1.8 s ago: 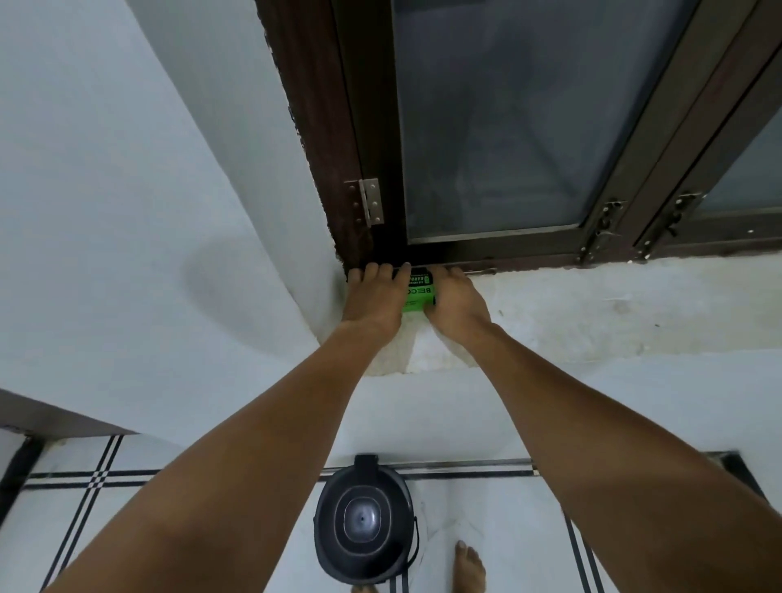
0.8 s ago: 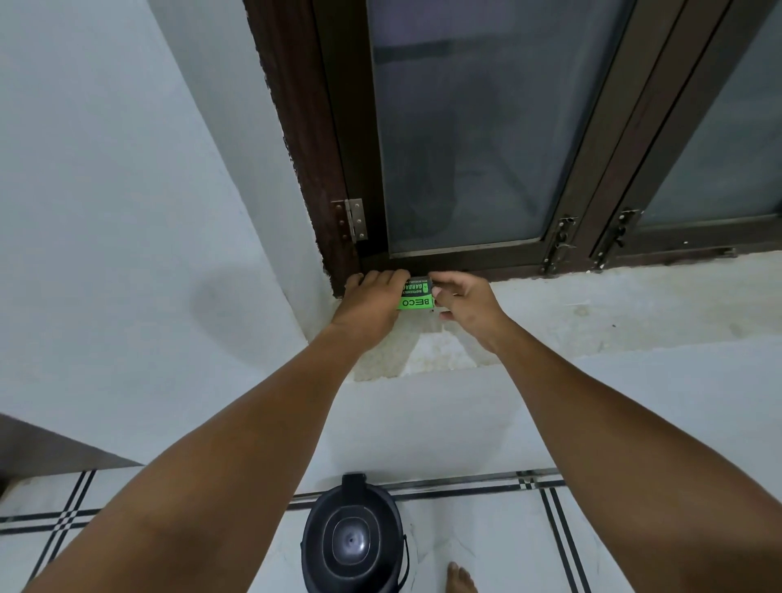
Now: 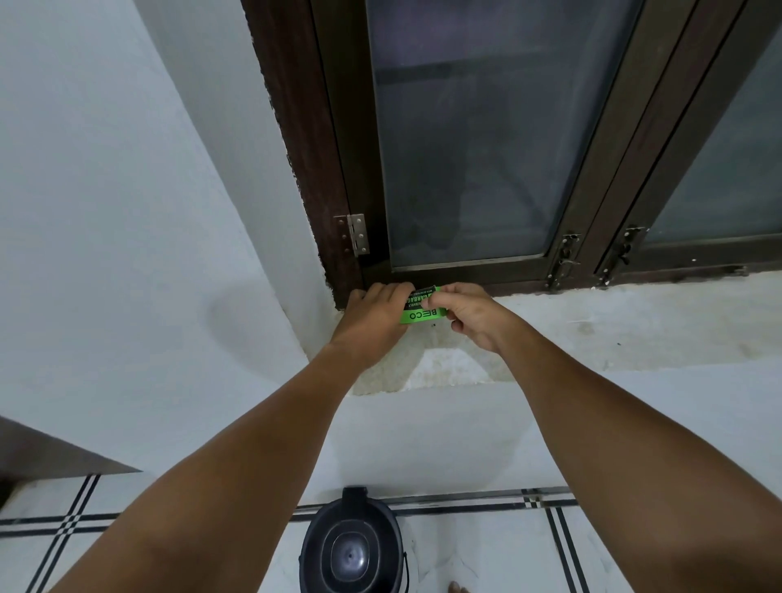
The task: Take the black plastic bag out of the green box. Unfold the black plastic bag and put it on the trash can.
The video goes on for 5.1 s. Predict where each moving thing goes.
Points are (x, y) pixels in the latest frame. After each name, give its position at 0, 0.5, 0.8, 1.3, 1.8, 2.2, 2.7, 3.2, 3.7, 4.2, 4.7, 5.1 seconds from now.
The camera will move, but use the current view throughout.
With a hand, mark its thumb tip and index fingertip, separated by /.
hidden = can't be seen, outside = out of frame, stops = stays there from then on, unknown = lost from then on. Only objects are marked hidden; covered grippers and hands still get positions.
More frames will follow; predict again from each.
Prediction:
green and black cardboard box: (407, 307) (399, 306) (406, 302) (429, 290) (447, 291) (452, 246) (448, 253) (417, 266) (416, 313) (431, 326) stops
roll of black plastic bags: hidden hidden hidden hidden hidden hidden (437, 318) (465, 303) (468, 321) (424, 304) (421, 304) (410, 313)
left hand: (408, 320)/(410, 283) (406, 331)/(396, 285) (408, 324)/(400, 280) (392, 311)/(419, 263) (403, 312)/(424, 268) (442, 263)/(428, 204) (441, 231)/(407, 221) (370, 248)/(371, 244) (412, 328)/(406, 306) (418, 277)/(419, 275) (427, 289)/(412, 278) (405, 303)/(423, 303)
right hand: (422, 307)/(427, 302) (421, 300)/(428, 292) (435, 296)/(430, 294) (447, 284)/(434, 298) (437, 278)/(418, 300) (436, 286)/(426, 291) (448, 275)/(410, 298) (482, 284)/(489, 297) (485, 290)/(498, 288) (427, 271)/(457, 252) (412, 269)/(437, 280) (416, 277)/(419, 281)

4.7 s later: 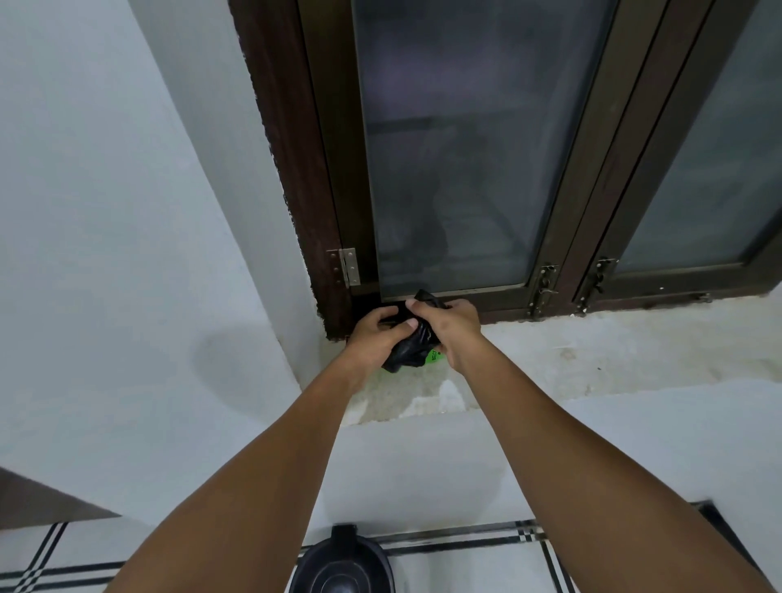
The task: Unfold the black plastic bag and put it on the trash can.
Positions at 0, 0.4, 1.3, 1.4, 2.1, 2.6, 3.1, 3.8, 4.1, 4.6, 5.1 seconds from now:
roll of black plastic bags: (411, 333) (400, 342) (387, 340) (385, 344) (382, 353) (378, 354) (371, 344) (381, 346) (380, 354) (375, 345) (368, 345)
black plastic bag: hidden (426, 330) (424, 326) (423, 330) (422, 339) (431, 338) (420, 350) (430, 337) (428, 349) (439, 337) (436, 336)
left hand: (415, 319)/(401, 308) (395, 333)/(412, 332) (408, 320)/(405, 324) (407, 320)/(407, 325) (398, 326)/(404, 331) (396, 326)/(399, 333) (399, 323)/(393, 325) (404, 331)/(396, 326) (390, 329)/(401, 329) (405, 331)/(395, 328) (379, 323)/(381, 324)
right hand: (401, 299)/(424, 310) (405, 307)/(408, 310) (436, 312)/(421, 311) (414, 292)/(402, 314) (419, 310)/(410, 317) (417, 334)/(422, 322) (393, 321)/(399, 331) (426, 317)/(416, 318) (397, 335)/(401, 336) (424, 320)/(422, 321) (439, 316)/(429, 311)

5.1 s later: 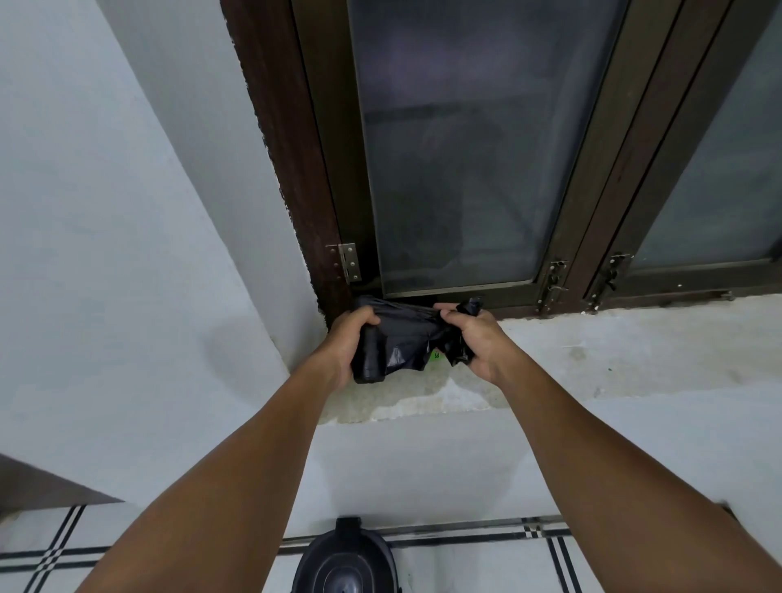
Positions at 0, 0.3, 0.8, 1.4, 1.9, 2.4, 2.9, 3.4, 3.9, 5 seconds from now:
roll of black plastic bags: (369, 342) (364, 336) (373, 339) (383, 345) (376, 343) (376, 338) (385, 343) (396, 331) (391, 331) (395, 337)
black plastic bag: (439, 334) (442, 329) (442, 340) (443, 351) (444, 340) (439, 353) (439, 346) (436, 344) (439, 353) (434, 342)
left hand: (380, 320)/(383, 321) (375, 316)/(370, 316) (400, 321)/(380, 314) (413, 342)/(402, 328) (390, 333)/(393, 325) (404, 322)/(377, 310) (406, 332)/(405, 314) (414, 332)/(416, 311) (410, 336)/(408, 299) (416, 306)/(421, 311)
right hand: (442, 314)/(432, 308) (446, 309)/(436, 303) (431, 321)/(436, 322) (412, 338)/(423, 332) (422, 332)/(428, 321) (401, 346)/(415, 328) (411, 338)/(407, 325) (425, 334)/(417, 330) (404, 328)/(411, 341) (418, 300)/(430, 328)

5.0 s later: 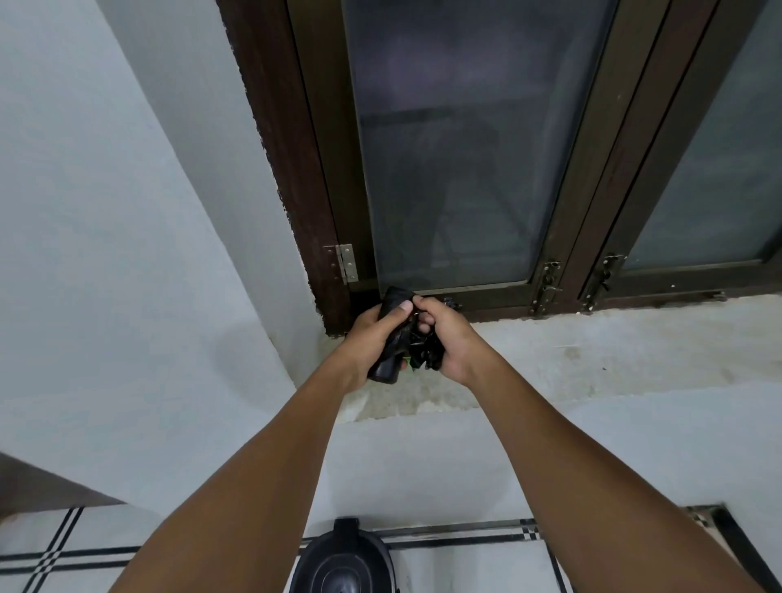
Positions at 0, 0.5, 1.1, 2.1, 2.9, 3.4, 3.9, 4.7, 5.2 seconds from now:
roll of black plastic bags: (391, 336) (390, 343) (381, 336) (388, 327) (394, 318) (404, 307) (391, 319) (420, 311) (457, 311)
black plastic bag: (428, 341) (417, 347) (426, 333) (495, 359) stops
left hand: (411, 306)/(416, 311) (407, 312)/(413, 312) (383, 299)/(393, 315) (354, 294)/(393, 301) (356, 286)/(383, 290) (391, 306)/(388, 287) (397, 306)/(390, 306) (403, 289)/(401, 300) (398, 360)/(398, 320)
right hand: (413, 300)/(425, 327) (415, 307)/(405, 321) (422, 290)/(427, 313) (399, 309)/(405, 319) (402, 292)/(408, 312) (416, 298)/(419, 308) (416, 308)/(432, 293) (421, 306)/(426, 304) (455, 300)/(473, 303)

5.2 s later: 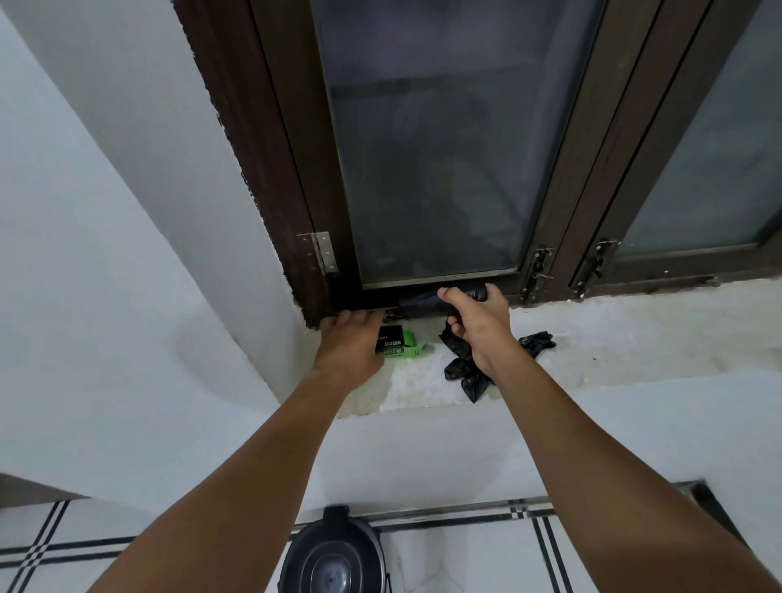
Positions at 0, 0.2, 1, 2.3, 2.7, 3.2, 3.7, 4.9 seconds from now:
green and black cardboard box: (384, 341) (378, 337) (360, 325) (383, 315) (371, 311) (373, 310) (369, 307) (366, 307)
roll of black plastic bags: (442, 301) (439, 300) (422, 302) (432, 302) hidden hidden hidden hidden
left hand: (382, 353)/(382, 310) (379, 355)/(374, 321) (381, 342)/(366, 299) (355, 311)/(353, 299) (351, 294)/(354, 303) (350, 300)/(351, 303) (346, 299)/(344, 302) (337, 296)/(336, 304)
right hand: (440, 289)/(460, 292) (435, 288)/(459, 286) (420, 298)/(438, 290) (426, 297)/(433, 291) (426, 277)/(411, 286) (412, 285)/(443, 270) (416, 271)/(414, 277) (408, 287)/(403, 299)

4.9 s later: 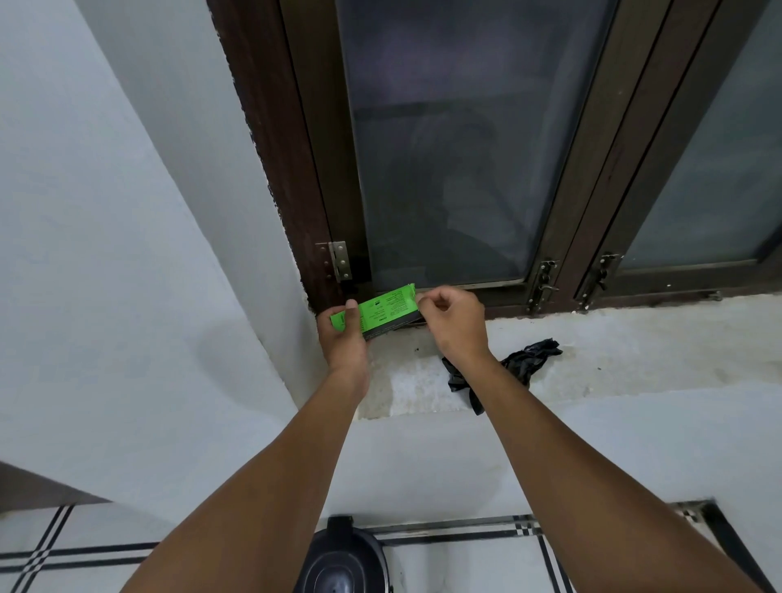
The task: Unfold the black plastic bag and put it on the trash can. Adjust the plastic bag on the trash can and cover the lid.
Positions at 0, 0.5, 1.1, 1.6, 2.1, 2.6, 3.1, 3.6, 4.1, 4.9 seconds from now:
green and black cardboard box: (380, 313) (381, 313) (383, 321) (381, 342) stops
black plastic bag: (501, 368) (501, 368) (501, 368) (501, 368) (506, 376) (439, 547) hidden hidden outside outside
left hand: (351, 303)/(350, 311) (354, 299)/(351, 308) (350, 324)/(342, 312) (348, 339)/(353, 338) (431, 341)/(431, 340) (402, 396)/(413, 384) (234, 569)/(257, 534) (132, 577)/(163, 550) outside outside
right hand: (420, 296)/(415, 306) (420, 297)/(418, 291) (421, 295)/(421, 305) (410, 338)/(413, 331) (451, 378)/(472, 348) (443, 420)/(428, 377) outside/(285, 534) outside outside outside

